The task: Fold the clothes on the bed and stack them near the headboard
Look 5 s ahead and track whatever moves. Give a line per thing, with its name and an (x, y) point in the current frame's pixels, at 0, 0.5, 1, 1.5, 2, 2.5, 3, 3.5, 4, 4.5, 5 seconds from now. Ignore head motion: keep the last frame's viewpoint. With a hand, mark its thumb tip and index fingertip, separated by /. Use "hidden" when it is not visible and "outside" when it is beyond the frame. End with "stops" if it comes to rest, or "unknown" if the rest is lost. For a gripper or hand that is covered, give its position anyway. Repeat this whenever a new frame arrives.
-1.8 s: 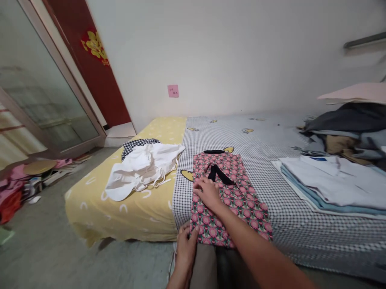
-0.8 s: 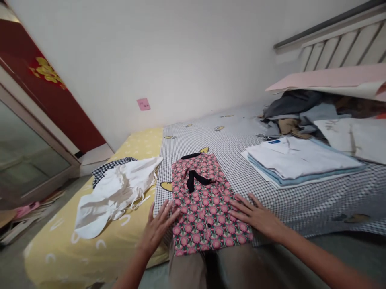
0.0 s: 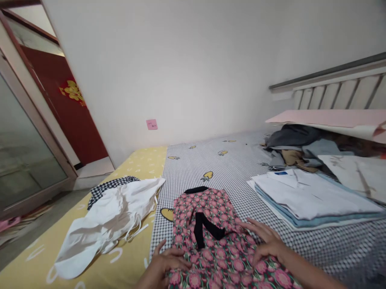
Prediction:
pink floral shirt with black collar: (214, 245) (206, 206) (203, 209) (202, 212) (203, 212) (200, 212) (203, 209) (210, 173) (228, 211) stops
left hand: (185, 271)/(189, 268) (185, 197)/(189, 201) (177, 213)/(172, 210) (199, 209)/(196, 199) (191, 215)/(188, 206) (169, 236)/(168, 228) (172, 240)/(167, 230) (170, 239)/(167, 228) (169, 240)/(167, 228) (183, 229)/(183, 224) (201, 216)/(201, 218)
right hand: (251, 248)/(244, 238) (224, 186)/(216, 196) (230, 207)/(228, 191) (207, 203)/(206, 193) (217, 208)/(213, 199) (229, 235)/(215, 214) (204, 221)/(193, 215) (216, 171)/(212, 170) (249, 219)/(240, 213) (255, 208)/(264, 203) (250, 219)/(254, 215)

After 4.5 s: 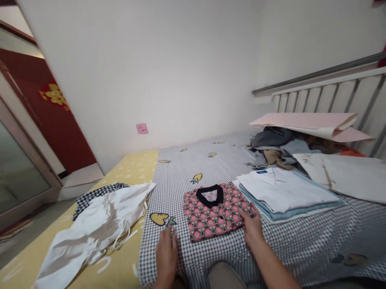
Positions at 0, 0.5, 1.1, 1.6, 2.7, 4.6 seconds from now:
pink floral shirt with black collar: (215, 211) (215, 210) (207, 229) (209, 229) (205, 223) (275, 181)
left hand: (172, 232)/(172, 227) (189, 218)/(189, 219) (169, 214)/(166, 208) (177, 211)/(176, 212) (162, 258)/(166, 259) (261, 185)/(260, 188)
right hand: (238, 207)/(247, 201) (233, 217)/(238, 213) (233, 202)/(230, 198) (226, 199)/(227, 200) (260, 233)/(259, 234) (312, 174)/(318, 176)

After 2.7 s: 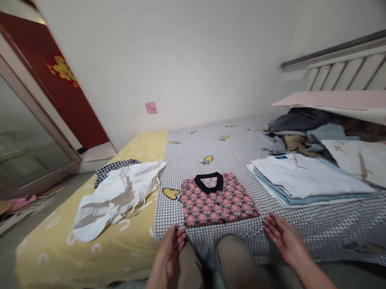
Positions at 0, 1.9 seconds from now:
pink floral shirt with black collar: (216, 200) (298, 166)
left hand: (175, 224)/(179, 226) (281, 170)/(279, 172)
right hand: (273, 214)/(271, 214) (347, 161)/(354, 164)

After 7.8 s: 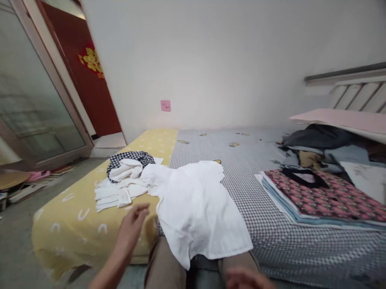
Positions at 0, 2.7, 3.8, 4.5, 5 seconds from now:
white short-sleeved blouse with drawstrings: (198, 207) (213, 149) (208, 192) (212, 206) (210, 214)
left hand: (147, 207)/(148, 202) (176, 145)/(173, 136) unknown
right hand: (238, 243)/(231, 240) (255, 143)/(256, 139) (254, 210)/(254, 202) (268, 226)/(262, 210) (264, 252)/(255, 255)

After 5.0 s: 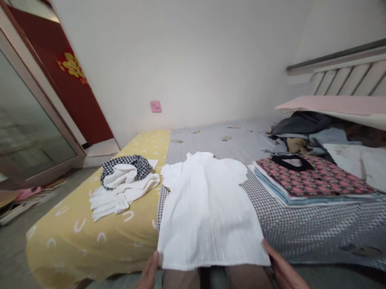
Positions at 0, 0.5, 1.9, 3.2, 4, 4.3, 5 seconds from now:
white short-sleeved blouse with drawstrings: (208, 210) (205, 194) (204, 181) (204, 194) (203, 189) (202, 188) (206, 189)
left hand: (158, 250)/(160, 255) (163, 213)/(166, 202) (188, 177)/(188, 169) (185, 178)/(190, 176) (185, 174)/(187, 164) (183, 163)/(185, 168) (178, 170)/(187, 162)
right hand: (261, 239)/(254, 243) (241, 200)/(236, 193) (214, 151)/(214, 148) (215, 175)/(216, 178) (221, 167)/(216, 168) (220, 168)/(215, 168) (232, 166)/(230, 162)

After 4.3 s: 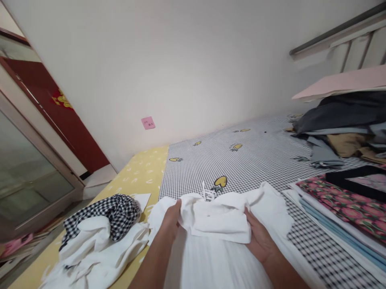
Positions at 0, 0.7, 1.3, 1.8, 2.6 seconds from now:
white short-sleeved blouse with drawstrings: (217, 245) (224, 247) (219, 232) (219, 231) (228, 237)
left hand: (181, 199)/(186, 207) (176, 214)/(187, 199) (178, 189)/(176, 181) (182, 192)/(182, 178) (220, 194)/(222, 184)
right hand: (240, 205)/(231, 201) (261, 202)/(254, 191) (233, 178)/(232, 170) (230, 188)/(220, 180) (259, 187)/(260, 177)

